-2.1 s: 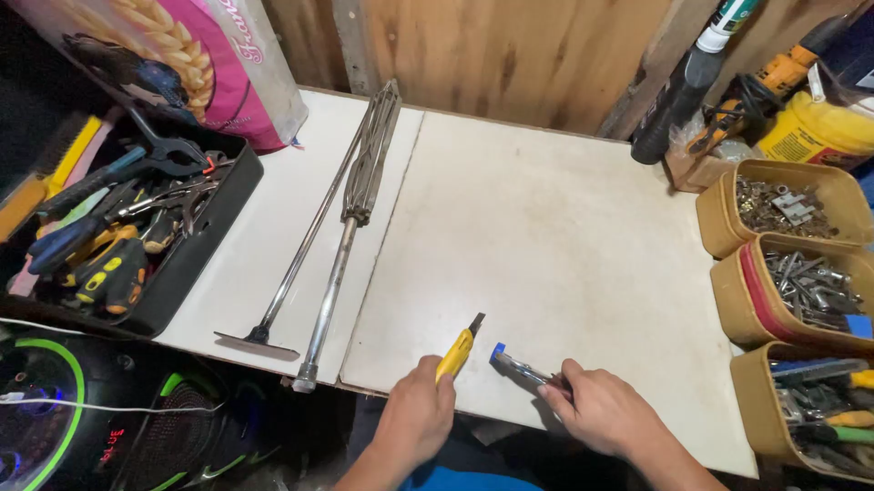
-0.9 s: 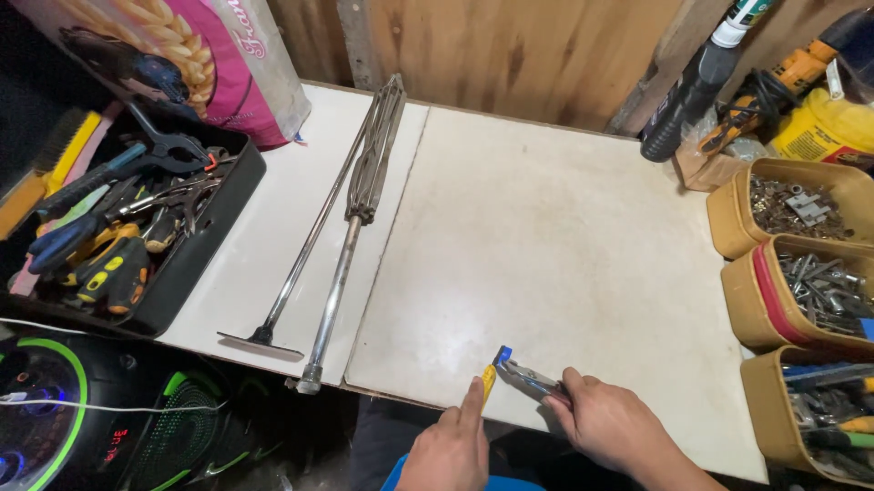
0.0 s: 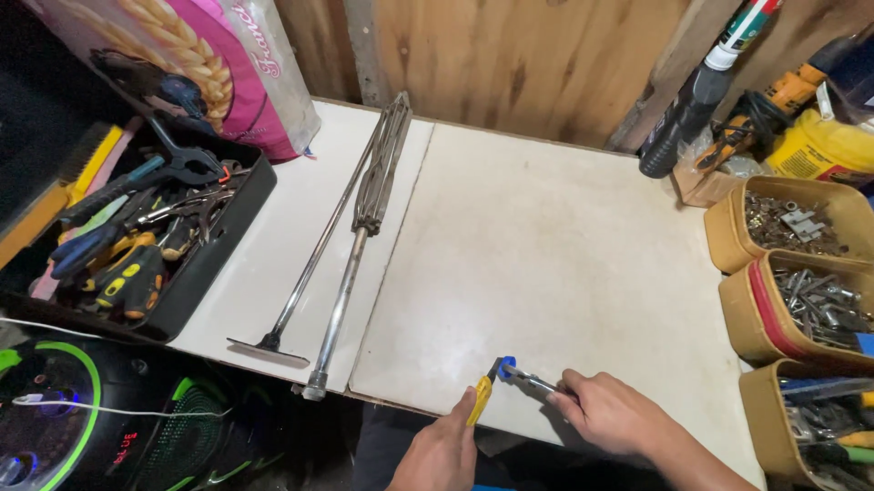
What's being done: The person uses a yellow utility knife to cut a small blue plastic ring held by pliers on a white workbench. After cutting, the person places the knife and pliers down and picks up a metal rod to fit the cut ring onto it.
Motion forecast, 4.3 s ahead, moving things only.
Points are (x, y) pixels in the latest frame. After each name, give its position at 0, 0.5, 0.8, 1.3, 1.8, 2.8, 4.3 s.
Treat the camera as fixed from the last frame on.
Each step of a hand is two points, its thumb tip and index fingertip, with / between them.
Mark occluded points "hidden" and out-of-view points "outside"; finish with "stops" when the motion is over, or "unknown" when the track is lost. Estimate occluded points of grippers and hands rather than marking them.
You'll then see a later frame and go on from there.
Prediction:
yellow utility knife: (481, 398) (484, 389) (485, 387) (480, 400) (480, 399) (458, 405) (496, 372)
red-handled metal pliers: (538, 383) (538, 381) (539, 380) (538, 382) (539, 381) (546, 377) (556, 431)
small blue plastic ring: (507, 367) (508, 365) (509, 363) (507, 366) (508, 365) (514, 353) (527, 396)
left hand: (473, 432)/(469, 387) (475, 420)/(474, 379) (477, 418)/(476, 375) (472, 431)/(469, 387) (472, 431)/(469, 387) (446, 437)/(452, 388) (529, 427)/(512, 370)
right hand: (553, 396)/(567, 401) (555, 393)/(568, 398) (555, 392)/(571, 399) (554, 391)/(573, 402) (553, 392)/(573, 402) (558, 392)/(578, 402) (551, 465)/(540, 424)

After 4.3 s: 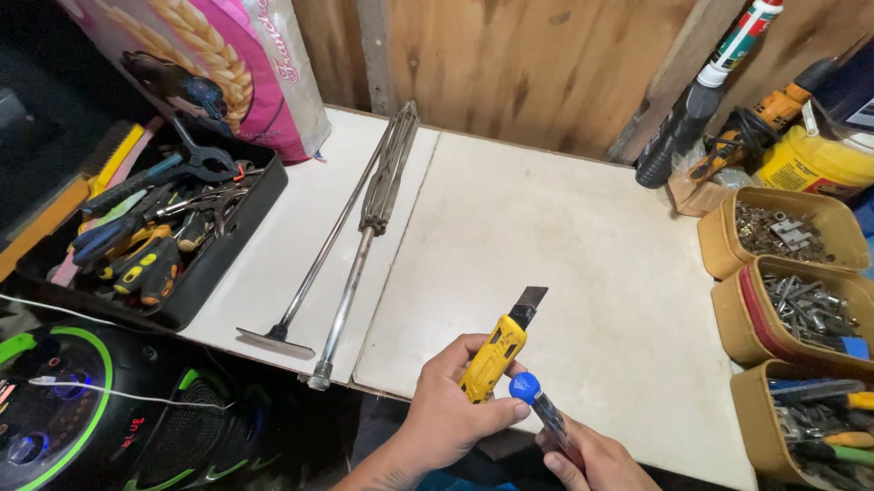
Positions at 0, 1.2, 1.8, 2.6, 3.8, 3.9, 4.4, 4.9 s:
yellow utility knife: (496, 355) (460, 393) (474, 394) (477, 392) (477, 388) (480, 385) (472, 403) (477, 396)
red-handled metal pliers: (552, 421) (538, 389) (535, 385) (535, 389) (536, 382) stops
small blue plastic ring: (524, 387) (503, 364) stops
left hand: (526, 405)/(511, 353) (456, 417)/(454, 376) (468, 429)/(467, 384) (472, 429)/(469, 383) (467, 438)/(471, 384) (470, 425)/(473, 379) (467, 432)/(466, 387) (478, 420)/(472, 379)
right hand: (546, 452)/(536, 416) (546, 407)/(549, 397) (542, 400)/(555, 403) (540, 405)/(558, 403) (543, 399)/(557, 404) stops

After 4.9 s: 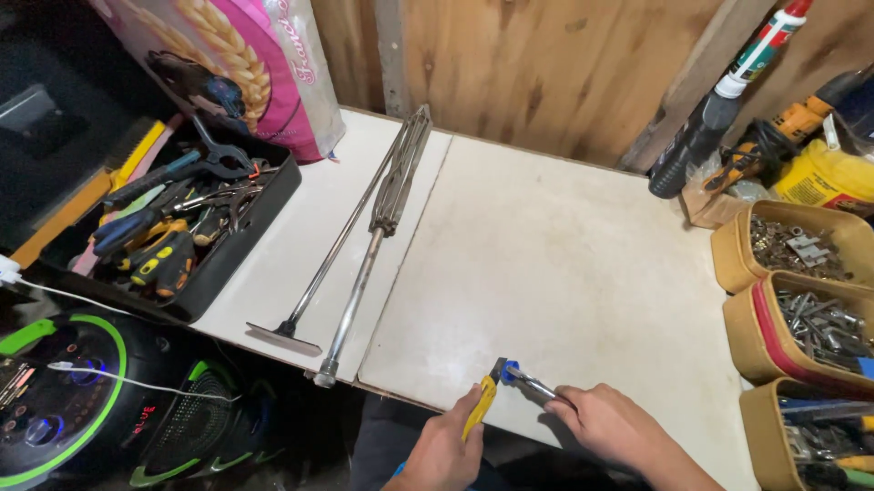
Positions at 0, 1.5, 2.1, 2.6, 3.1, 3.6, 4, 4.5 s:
yellow utility knife: (482, 401) (490, 351) (493, 371) (495, 376) (491, 369) (487, 354) (486, 355) (476, 372)
red-handled metal pliers: (539, 389) (554, 426) (553, 443) (554, 456) (548, 443) (543, 419) (542, 419) (532, 421)
small blue plastic ring: (509, 371) (527, 392) (526, 405) (527, 418) (522, 409) (514, 384) (512, 382) (500, 384)
left hand: (482, 425)/(478, 384) (525, 410)/(518, 357) (529, 428)/(524, 374) (523, 443)/(531, 378) (521, 431)/(529, 366) (516, 401)/(519, 356) (518, 402)/(515, 356) (481, 401)/(486, 355)
right hand: (549, 404)/(563, 415) (559, 450)/(551, 438) (548, 468)/(541, 437) (547, 475)/(552, 434) (555, 477)/(540, 463) (551, 463)/(543, 460) (552, 459)/(547, 459) (539, 449)/(541, 415)

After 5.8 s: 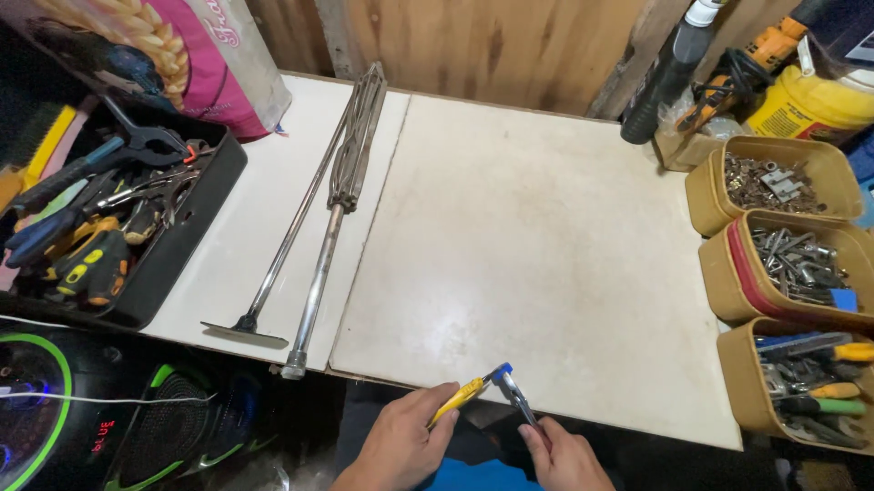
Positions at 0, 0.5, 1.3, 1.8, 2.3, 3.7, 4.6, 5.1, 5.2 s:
left hand: (454, 413)/(456, 386) (453, 417)/(455, 384) (451, 418)/(453, 385) (457, 418)/(458, 385) (457, 415)/(458, 382) (457, 412)/(453, 399) (442, 420)/(440, 406) (446, 415)/(445, 383) (445, 418)/(444, 388)

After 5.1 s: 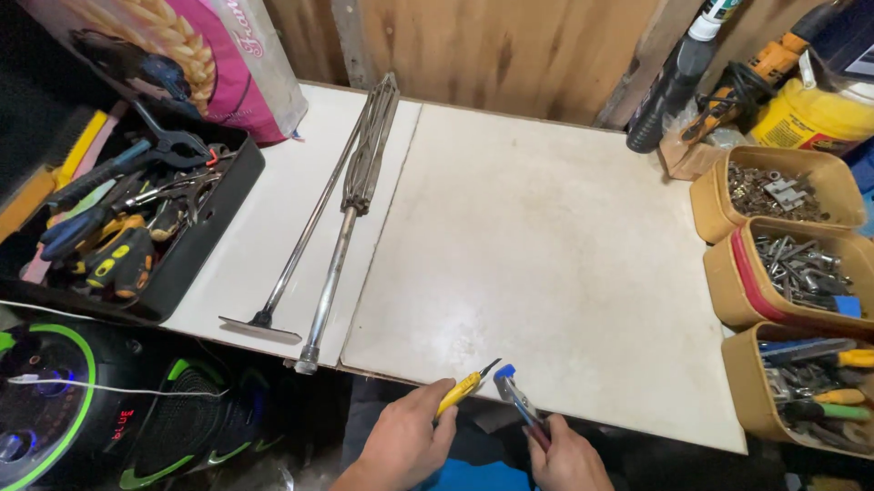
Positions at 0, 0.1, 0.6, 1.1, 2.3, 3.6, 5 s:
yellow utility knife: (460, 390) (460, 393) (464, 399) (466, 398) (467, 397) (464, 395) (481, 345)
small blue plastic ring: (504, 372) (502, 374) (502, 376) (502, 377) (501, 378) (502, 372) (524, 372)
left hand: (453, 412)/(452, 382) (452, 415)/(452, 386) (457, 422)/(455, 400) (457, 422)/(457, 397) (456, 421)/(453, 411) (455, 417)/(446, 417) (514, 394)/(507, 359)
right hand: (527, 434)/(546, 439) (527, 435)/(544, 437) (531, 443)/(544, 430) (534, 445)/(545, 429) (537, 451)/(551, 440) (538, 447)/(550, 440) (543, 437)/(549, 430)

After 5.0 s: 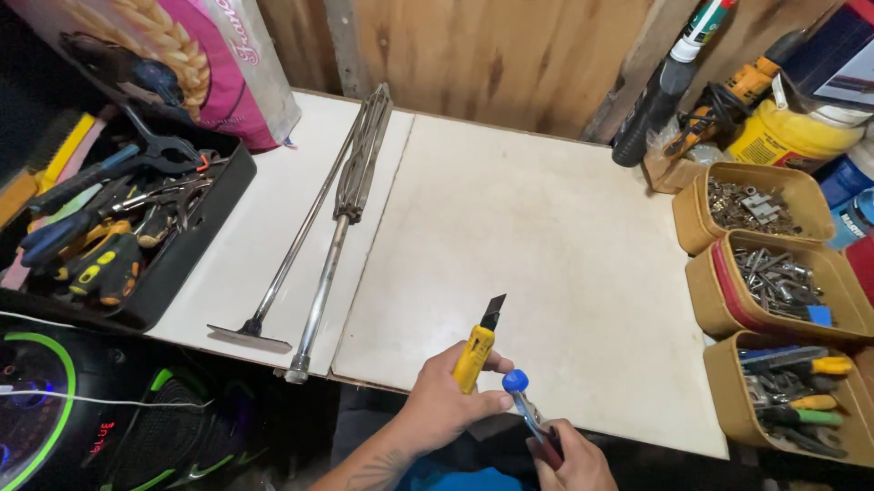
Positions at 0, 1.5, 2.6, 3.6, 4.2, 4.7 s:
yellow utility knife: (475, 353) (480, 359) (449, 418) (455, 417) (456, 417) (467, 416)
red-handled metal pliers: (533, 419) (529, 424) (517, 434) stops
small blue plastic ring: (515, 381) (511, 391) (494, 398) stops
left hand: (508, 401)/(500, 367) (503, 397)/(505, 370) (440, 430)/(441, 413) (445, 427)/(440, 438) (446, 426)/(445, 434) (463, 428)/(455, 429)
right hand: (534, 445)/(540, 438) (524, 453)/(519, 422) (516, 458)/(528, 472) (515, 459)/(530, 473) (515, 458)/(527, 472) (512, 457)/(517, 474)

